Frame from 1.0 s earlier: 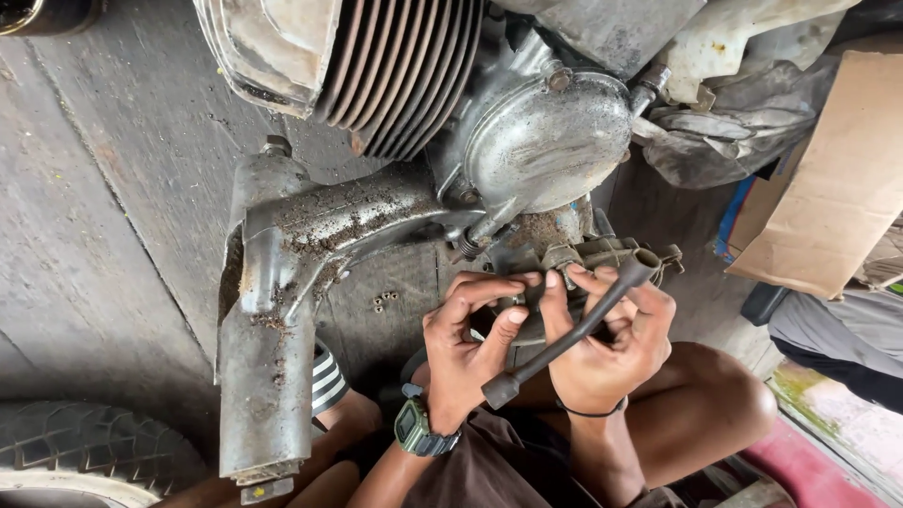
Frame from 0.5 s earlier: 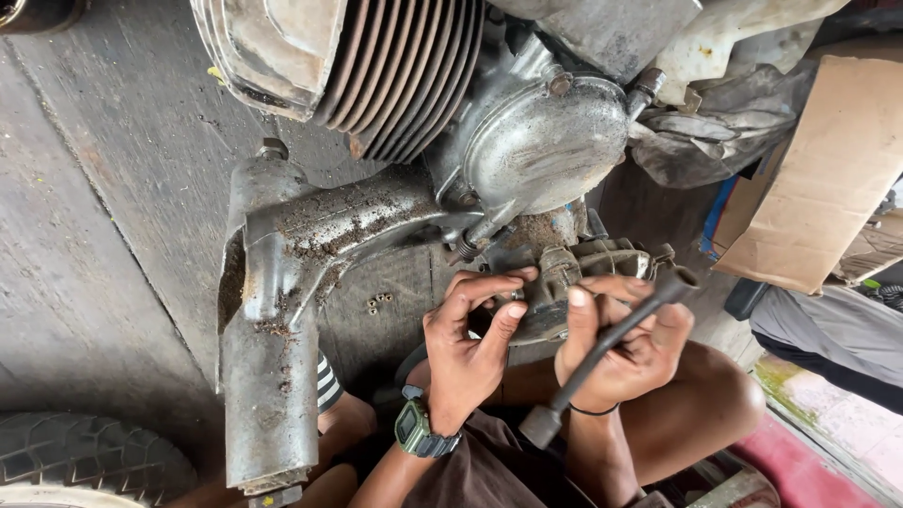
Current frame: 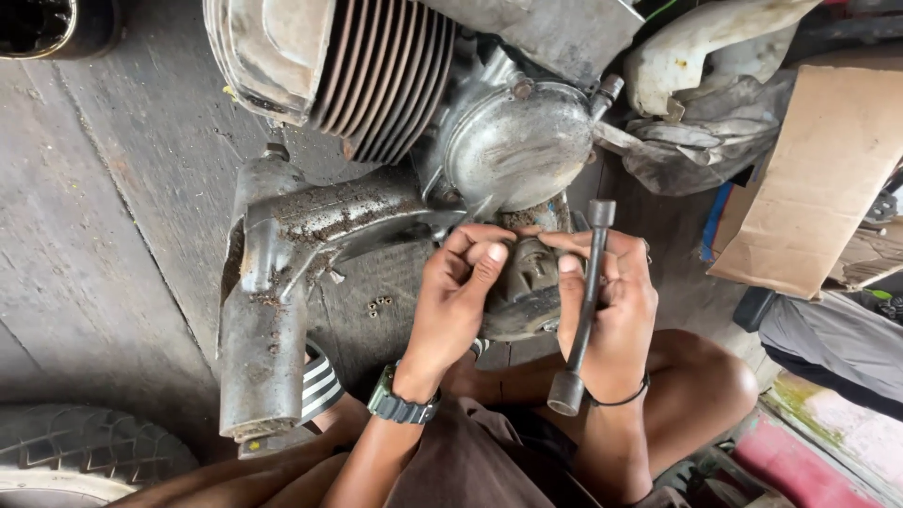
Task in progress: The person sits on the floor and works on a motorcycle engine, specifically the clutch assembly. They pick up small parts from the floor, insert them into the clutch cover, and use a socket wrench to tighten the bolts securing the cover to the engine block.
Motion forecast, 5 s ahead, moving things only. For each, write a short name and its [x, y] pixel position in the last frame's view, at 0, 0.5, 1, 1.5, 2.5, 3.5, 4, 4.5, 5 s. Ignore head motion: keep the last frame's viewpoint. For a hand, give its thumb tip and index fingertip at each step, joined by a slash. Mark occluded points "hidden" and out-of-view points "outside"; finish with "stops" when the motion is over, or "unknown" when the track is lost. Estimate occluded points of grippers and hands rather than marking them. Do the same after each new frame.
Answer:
L-shaped socket wrench: [587, 308] [622, 361] [629, 385] [586, 343] [581, 330] [573, 351] [572, 349] [575, 333] [572, 355]
motorcycle engine: [454, 162] [466, 194] [505, 232] [490, 222] stops
small metal nut: [523, 295] [555, 325] [567, 346] [578, 365] hidden [561, 362] stops
left hand: [499, 251]/[514, 242] [554, 312]/[550, 291] [565, 305]/[574, 296] [562, 311]/[568, 300] [523, 285]/[556, 264] [521, 275]/[548, 241] [508, 265]/[539, 235] [509, 271]/[548, 245] [499, 252]/[537, 227]
right hand: [562, 257]/[551, 245] [603, 313]/[601, 300] [619, 368]/[613, 347] [552, 334]/[578, 322] [561, 308]/[577, 303] [541, 313]/[582, 310] [548, 319]/[567, 314] [539, 305]/[575, 310] [534, 329]/[561, 313]

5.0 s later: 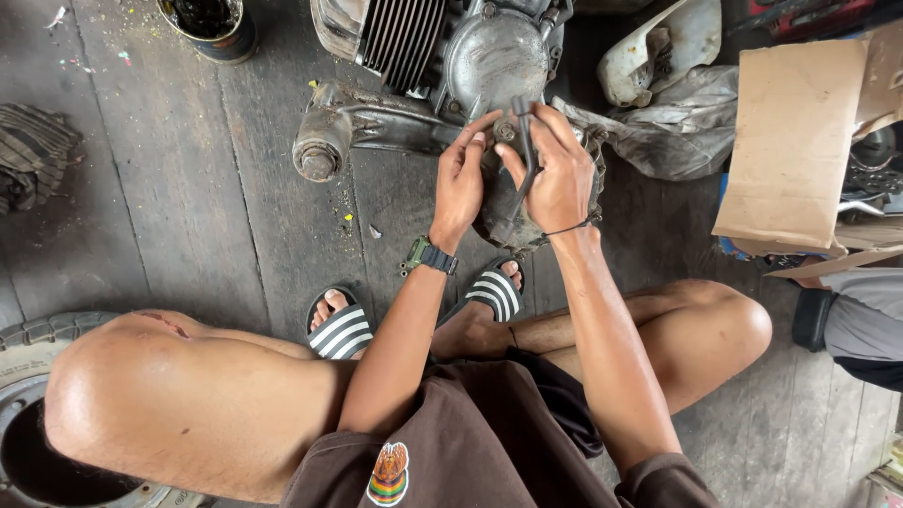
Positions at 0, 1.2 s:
L-shaped socket wrench: [531, 164] [545, 181]
left hand: [477, 138]/[499, 114] [502, 138]/[504, 111]
right hand: [495, 141]/[511, 124] [534, 163]/[546, 155]

